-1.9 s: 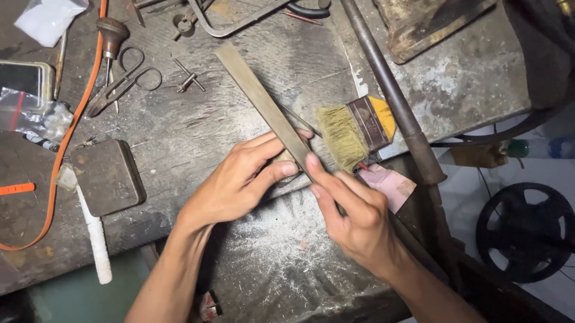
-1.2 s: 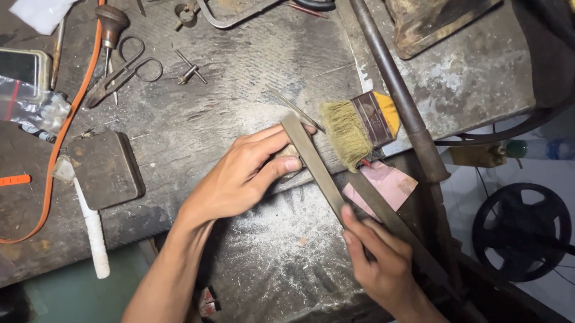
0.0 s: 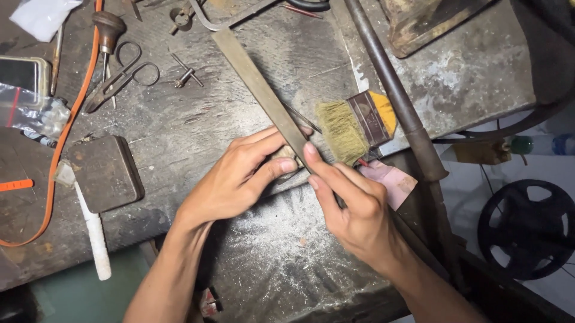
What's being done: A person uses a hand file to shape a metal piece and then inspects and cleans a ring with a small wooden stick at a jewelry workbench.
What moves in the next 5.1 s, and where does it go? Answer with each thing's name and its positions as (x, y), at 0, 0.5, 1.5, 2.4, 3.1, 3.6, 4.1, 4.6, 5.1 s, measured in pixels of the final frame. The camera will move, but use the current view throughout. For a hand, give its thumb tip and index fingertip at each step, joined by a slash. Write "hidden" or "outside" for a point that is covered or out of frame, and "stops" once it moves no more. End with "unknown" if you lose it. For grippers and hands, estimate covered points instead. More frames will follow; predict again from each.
large flat hand file: (279, 117) (344, 222) (346, 222) (351, 223) (325, 217) (326, 219) (314, 184) (288, 128) (329, 225)
left hand: (293, 158)/(311, 139) (290, 158)/(307, 145) (296, 175)/(299, 152) (318, 188)/(302, 165) (300, 180)/(289, 161) (291, 175)/(288, 163) stops
right hand: (313, 177)/(309, 147) (354, 251)/(351, 236) (349, 260)/(364, 243) (350, 266)/(362, 239) (330, 251)/(332, 230) (329, 250)/(333, 232) (321, 225)/(322, 203) (306, 190)/(304, 159) (332, 252)/(335, 231)

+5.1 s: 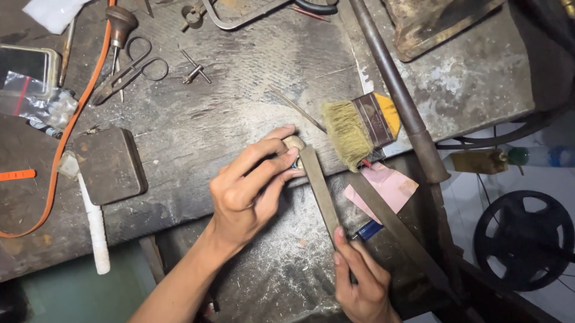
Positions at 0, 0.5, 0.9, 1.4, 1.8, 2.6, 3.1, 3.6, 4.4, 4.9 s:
large flat hand file: (332, 224) (287, 115) (334, 229) (306, 130) (326, 212) (319, 187) (328, 227) (320, 140) (330, 205) (311, 131)
left hand: (300, 168)/(297, 154) (291, 165)/(292, 159) (297, 166)/(297, 156) (291, 167)/(296, 158) (289, 164)/(293, 160) (289, 164)/(293, 153) stops
right hand: (335, 252)/(338, 230) (310, 174)/(304, 146) (338, 256)/(340, 237) (320, 188)/(323, 160) (328, 242)/(333, 222) (323, 224)/(327, 201) (329, 256)/(334, 235) (325, 200)/(332, 176) (333, 242)/(339, 218) (321, 188)/(327, 159)

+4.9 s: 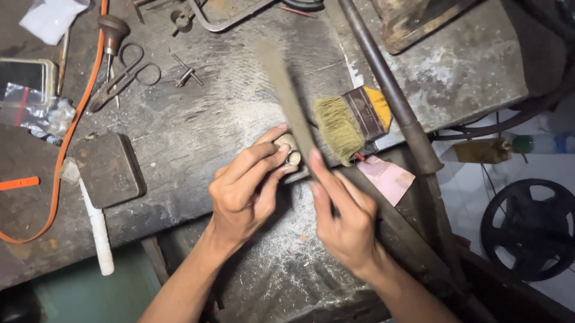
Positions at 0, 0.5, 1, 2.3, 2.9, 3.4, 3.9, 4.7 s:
large flat hand file: (300, 128) (296, 138) (322, 202) (348, 205) (342, 208) (335, 214) (340, 214) (313, 167)
left hand: (283, 163)/(286, 155) (279, 163)/(283, 149) (282, 161)/(284, 150) (282, 157)/(303, 146) (293, 162)/(308, 148) (289, 163)/(312, 146) (287, 160)/(306, 146) (287, 158)/(309, 142)
right hand: (313, 183)/(317, 155) (312, 186)/(311, 160) (329, 232)/(331, 212) (353, 236)/(354, 213) (346, 236)/(348, 215) (341, 239)/(339, 219) (344, 238)/(345, 219) (327, 206)/(325, 181)

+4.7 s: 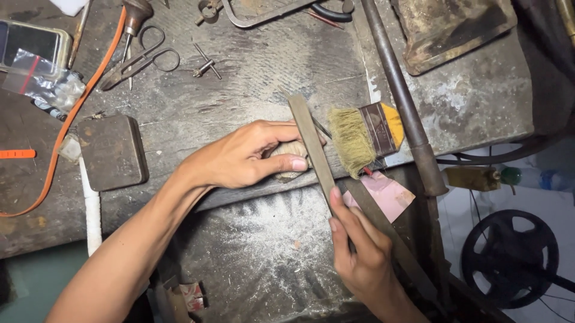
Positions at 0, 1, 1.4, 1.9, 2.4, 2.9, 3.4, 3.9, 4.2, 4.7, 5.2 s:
large flat hand file: (325, 178) (320, 169) (344, 181) (306, 126) (339, 224) (340, 179) (310, 136) (336, 213) (310, 139) (320, 165) (340, 234)
right hand: (334, 218)/(336, 193) (328, 212)/(331, 186) (344, 227)/(352, 205) (321, 183)/(319, 155) (342, 252)/(343, 232) (339, 220)/(346, 198) (320, 185)/(319, 154) (338, 242)/(342, 218) (315, 189)/(321, 158) (324, 204)/(329, 176) (337, 262)/(343, 242)

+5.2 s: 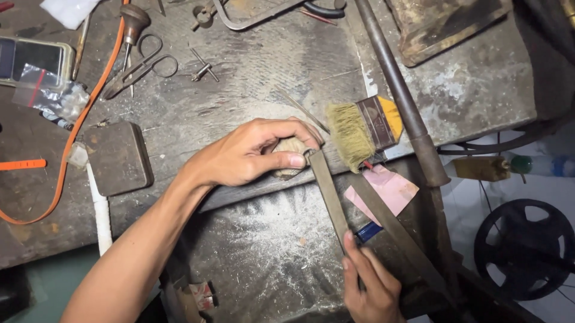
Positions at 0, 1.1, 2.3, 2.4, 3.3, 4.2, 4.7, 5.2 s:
large flat hand file: (342, 228) (332, 123) (327, 171) stops
silver ring with blue stone: (308, 156) (311, 157) (280, 231) (285, 235) (285, 215) (283, 215) (266, 206) (250, 194)
paintbrush with yellow stub handle: (365, 128) (365, 128) (345, 116) (349, 115) (368, 249) (372, 122) (367, 123) (367, 123)
left hand: (301, 161)/(316, 150) (307, 165)/(318, 151) (278, 240)/(276, 231) (285, 242)/(277, 217) (283, 225)/(286, 209) (284, 231)/(282, 208) (268, 217)/(263, 205) (314, 311)/(325, 265)
right hand: (342, 256)/(347, 235) (332, 179)/(344, 149) (343, 129)/(362, 70) (344, 130)/(355, 69) (365, 266)/(412, 233) (383, 164)/(421, 125) (305, 285)/(306, 279) (315, 271)/(315, 281)

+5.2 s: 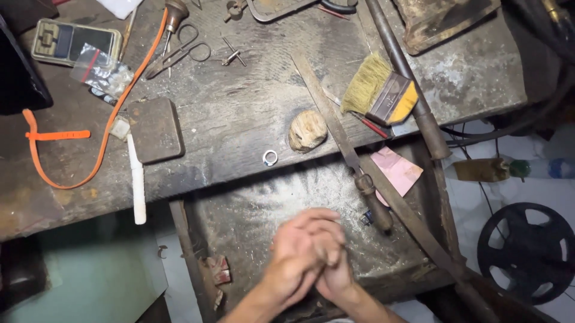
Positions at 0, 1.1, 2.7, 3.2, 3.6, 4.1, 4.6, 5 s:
silver ring with blue stone: (270, 158) (270, 158) (270, 158) (270, 158) (287, 183) (312, 192) (335, 200) (313, 136)
slim tapered file with dark handle: hidden hidden hidden hidden (369, 74) (361, 89) stops
left hand: (331, 259)/(340, 219) (259, 223)/(301, 204) (284, 224)/(320, 199) (274, 181)/(276, 164) (305, 192)/(290, 188) (315, 210)/(312, 182) (324, 196)/(336, 169) (228, 152)/(294, 113)
right hand: (327, 242)/(327, 252) (298, 264)/(290, 233) unknown

